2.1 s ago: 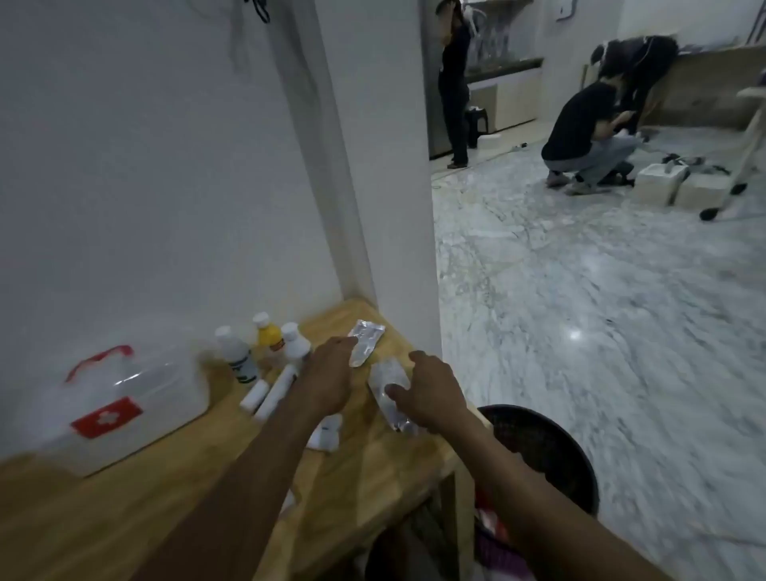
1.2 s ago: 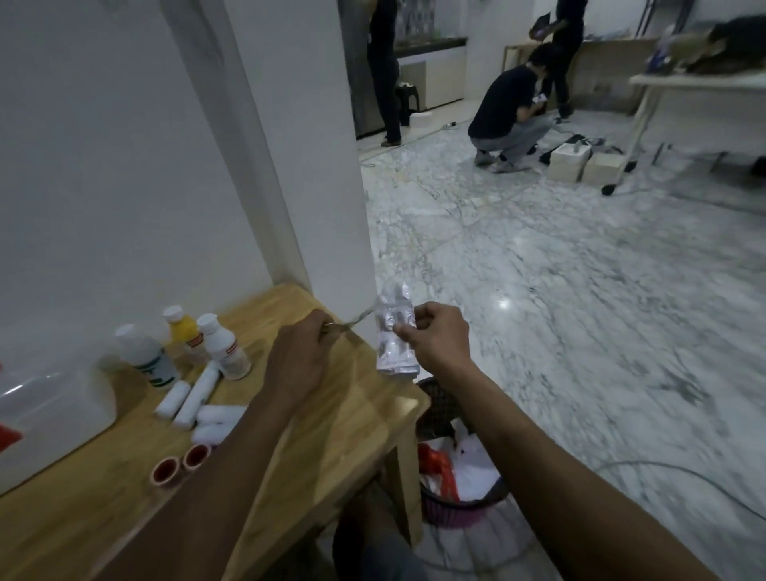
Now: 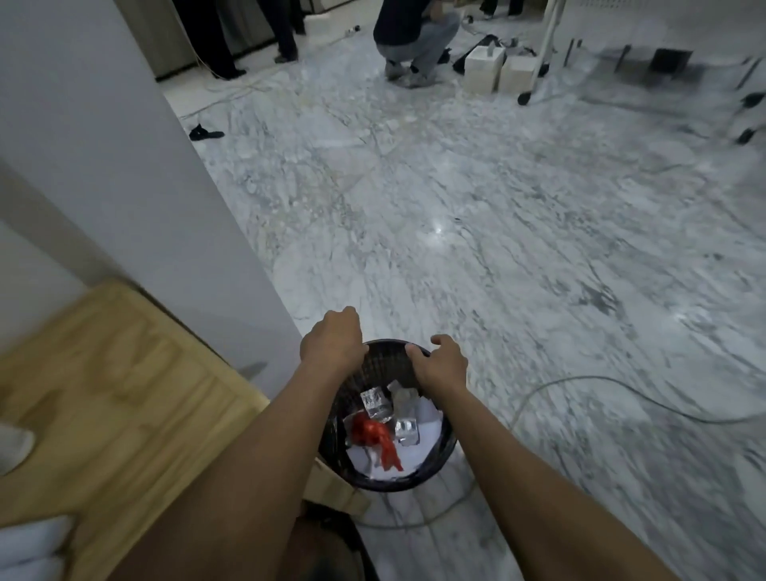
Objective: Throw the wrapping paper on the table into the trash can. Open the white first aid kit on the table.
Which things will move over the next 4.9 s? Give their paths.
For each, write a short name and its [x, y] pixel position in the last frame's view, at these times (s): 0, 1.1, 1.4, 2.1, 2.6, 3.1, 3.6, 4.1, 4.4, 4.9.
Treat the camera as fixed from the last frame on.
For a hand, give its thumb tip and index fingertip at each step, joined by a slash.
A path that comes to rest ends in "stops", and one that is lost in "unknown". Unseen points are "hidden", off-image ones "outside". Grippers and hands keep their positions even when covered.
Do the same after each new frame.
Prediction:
left hand: [358, 342]/[350, 333] outside unknown
right hand: [409, 343]/[434, 340] outside outside outside outside outside outside outside unknown

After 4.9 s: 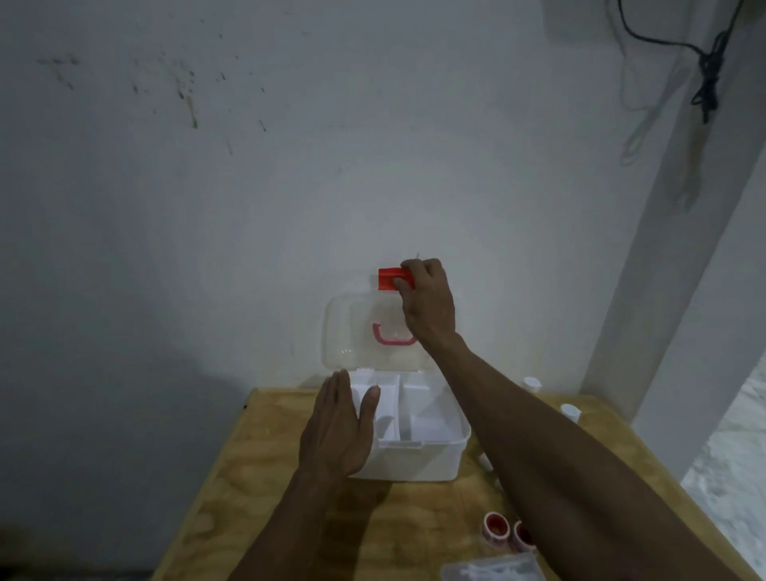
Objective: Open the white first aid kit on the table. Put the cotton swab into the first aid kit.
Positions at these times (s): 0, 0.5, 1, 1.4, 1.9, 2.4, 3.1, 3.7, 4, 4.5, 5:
clear case of cotton swabs: [492, 570] [492, 570] [492, 570] [492, 570] outside outside [428, 414] [419, 427] [422, 424] hidden hidden
left hand: [372, 388]/[343, 368] [370, 392]/[339, 372] [370, 392]/[339, 373] [370, 390]/[342, 381] [368, 398]/[345, 384] [366, 399]/[344, 383] [364, 397]/[344, 382] stops
right hand: [399, 279]/[405, 267] [402, 307]/[404, 266] [405, 314]/[405, 269] [427, 324]/[431, 299] outside/[455, 542] outside/[443, 522] [405, 397]/[424, 374] [415, 418]/[421, 404] [411, 378]/[424, 389] [386, 369]/[401, 388] [376, 368]/[383, 393]

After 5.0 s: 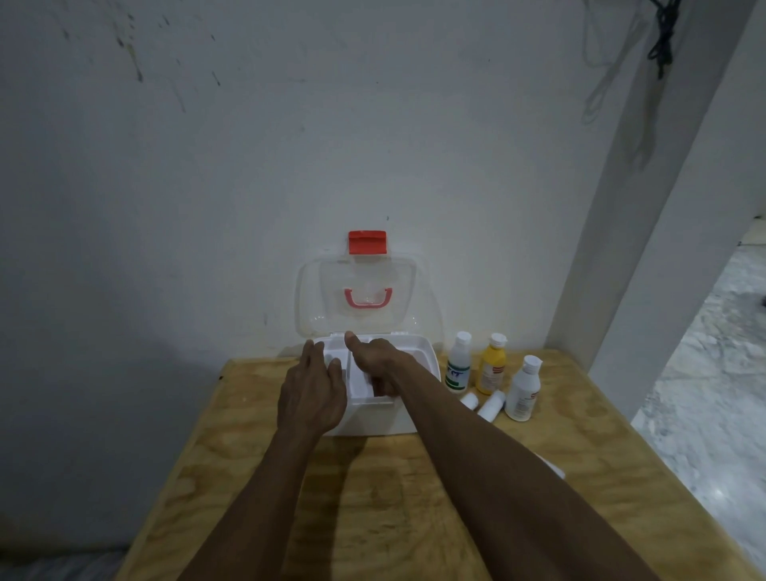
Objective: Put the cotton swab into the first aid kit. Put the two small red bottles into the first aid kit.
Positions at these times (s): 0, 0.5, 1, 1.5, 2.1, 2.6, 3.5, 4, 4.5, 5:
small red and white tape roll: [464, 469] [464, 469] [464, 469] [465, 467] [456, 480] [370, 423] [323, 359] stops
small red and white tape roll: [491, 474] [491, 474] [491, 474] [490, 471] [482, 476] [428, 415] [335, 352] stops
left hand: [336, 359]/[319, 342] [336, 360]/[321, 344] [338, 359]/[319, 345] [482, 484]/[479, 463] [468, 494]/[467, 474] [376, 438]/[375, 426] [322, 360]/[321, 350] [322, 354]/[318, 345] [432, 418]/[431, 400] [499, 422]/[493, 418]
right hand: [352, 332]/[360, 356] [353, 334]/[361, 358] [451, 365]/[455, 364] [496, 479]/[492, 467] [484, 482]/[484, 473] [424, 423]/[430, 423] [329, 353]/[332, 347] [345, 347]/[342, 335] [501, 383]/[495, 378] [497, 439]/[486, 419]

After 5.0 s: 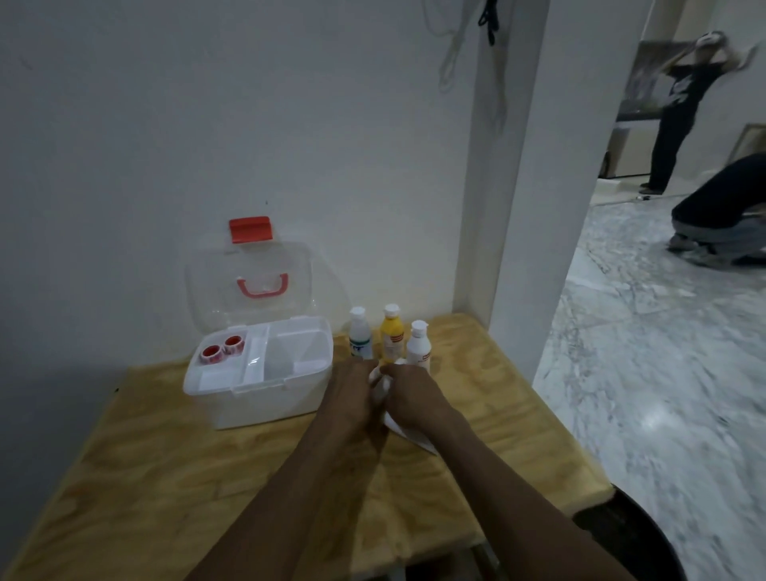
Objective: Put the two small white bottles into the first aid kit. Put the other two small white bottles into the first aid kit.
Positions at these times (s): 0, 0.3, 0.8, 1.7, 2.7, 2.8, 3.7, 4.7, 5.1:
short white gauze roll: [373, 375] [368, 378] [354, 412] [199, 360] hidden hidden [216, 375] stops
medium white gauze roll: [384, 386] [390, 389] [382, 385] [252, 339] hidden hidden [235, 369] stops
long white gauze roll: [409, 436] [409, 436] [409, 436] [409, 436] [409, 436] [409, 436] [442, 459] [238, 357] [252, 316]
long white gauze roll: [388, 424] [388, 424] [388, 424] [388, 424] hidden hidden [458, 441] [306, 342] [291, 309]
left hand: [389, 387]/[386, 384] [381, 406]/[376, 400] [355, 411]/[352, 400] [190, 374]/[186, 354] [226, 363]/[226, 346] [260, 379]/[257, 359] [433, 450]/[447, 430] [237, 359]/[237, 347] [259, 318]/[249, 281]
right hand: [389, 403]/[381, 386] [391, 394]/[391, 391] [385, 400]/[382, 394] [241, 340]/[262, 316] [285, 342]/[284, 332] [326, 347]/[321, 338] [454, 438]/[449, 420] [313, 346]/[323, 317] [296, 319]/[293, 267]

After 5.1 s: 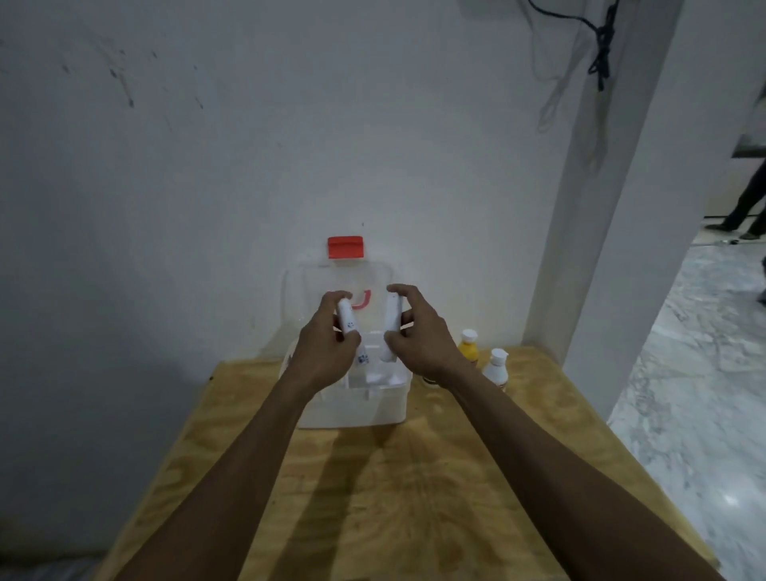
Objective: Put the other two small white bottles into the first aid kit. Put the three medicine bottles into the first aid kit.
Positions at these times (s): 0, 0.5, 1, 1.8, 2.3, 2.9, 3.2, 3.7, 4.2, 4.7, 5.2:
long white gauze roll: [349, 326] [358, 358] [357, 371] hidden hidden [357, 375] stops
long white gauze roll: [391, 323] [384, 357] [378, 368] [381, 381] stops
white bottle with green label: [436, 348] [436, 348] [436, 348] [436, 348] [436, 348] [436, 348] [442, 371] [453, 363] [367, 318] [367, 361] [368, 367]
white bottle with red-marked label: [496, 369] [496, 369] [496, 369] [496, 369] [496, 369] [496, 369] [498, 378] [504, 374] [405, 320] [391, 357] [390, 361]
left hand: [357, 328]/[351, 294] [366, 364]/[366, 343] [362, 369]/[365, 352] [355, 362]/[362, 353] [355, 360]/[362, 349] [444, 338]/[439, 307] [445, 356]/[443, 321] [444, 345]/[447, 323] [359, 300]/[362, 278] [363, 346]/[368, 327] [363, 353]/[369, 334]
right hand: [389, 333]/[391, 285] [380, 366]/[381, 343] [380, 377]/[374, 359] [388, 375]/[374, 355] [391, 368]/[377, 348] [496, 342]/[502, 321] [490, 364]/[495, 344] [501, 351]/[504, 335] [405, 301]/[409, 284] [385, 351]/[387, 333] [386, 355]/[387, 340]

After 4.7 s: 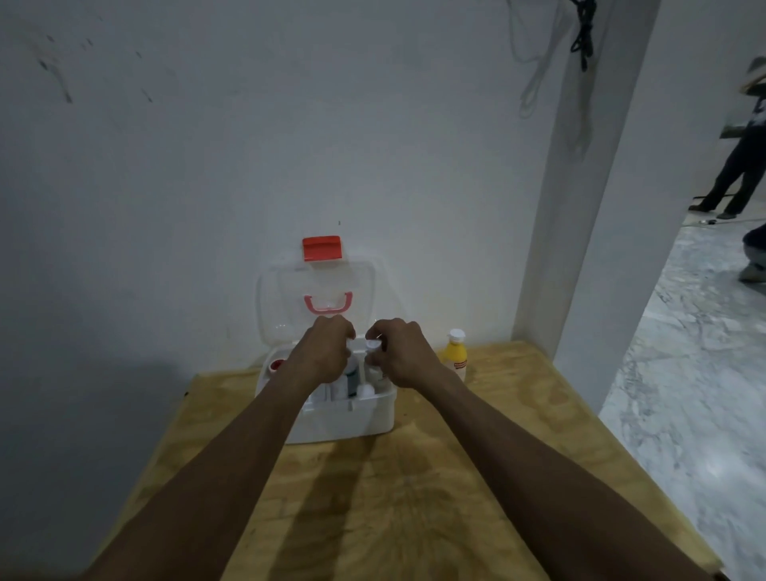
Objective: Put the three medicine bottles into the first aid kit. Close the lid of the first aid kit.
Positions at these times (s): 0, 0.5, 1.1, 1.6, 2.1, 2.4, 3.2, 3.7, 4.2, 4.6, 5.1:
white first aid kit with clear lid and red latch: [326, 365] [326, 365] [326, 365] [326, 365] [326, 365] [326, 365] [326, 365] [326, 365] [324, 366] [320, 368] [321, 394]
yellow bottle with white cap: [455, 355] [455, 355] [451, 362] [448, 369] [364, 313] [361, 339] [360, 355] [360, 356] [360, 356] [360, 356] hidden
left hand: [345, 353]/[350, 333] [345, 361]/[352, 339] [313, 345]/[289, 328] [303, 368]/[273, 357] [302, 371]/[273, 355] [302, 372]/[272, 354] [300, 373]/[276, 354] [301, 372]/[276, 354] [299, 372]/[276, 352] [301, 370]/[270, 347] [249, 358]/[236, 339]
right hand: [368, 358]/[370, 338] [370, 362]/[370, 345] [437, 333]/[432, 312] [450, 339]/[444, 329] [366, 280]/[364, 266] [359, 313]/[355, 299] [357, 346]/[356, 332] [360, 306]/[358, 287] [318, 245]/[334, 235] [317, 242]/[327, 241] [322, 347]/[327, 341]

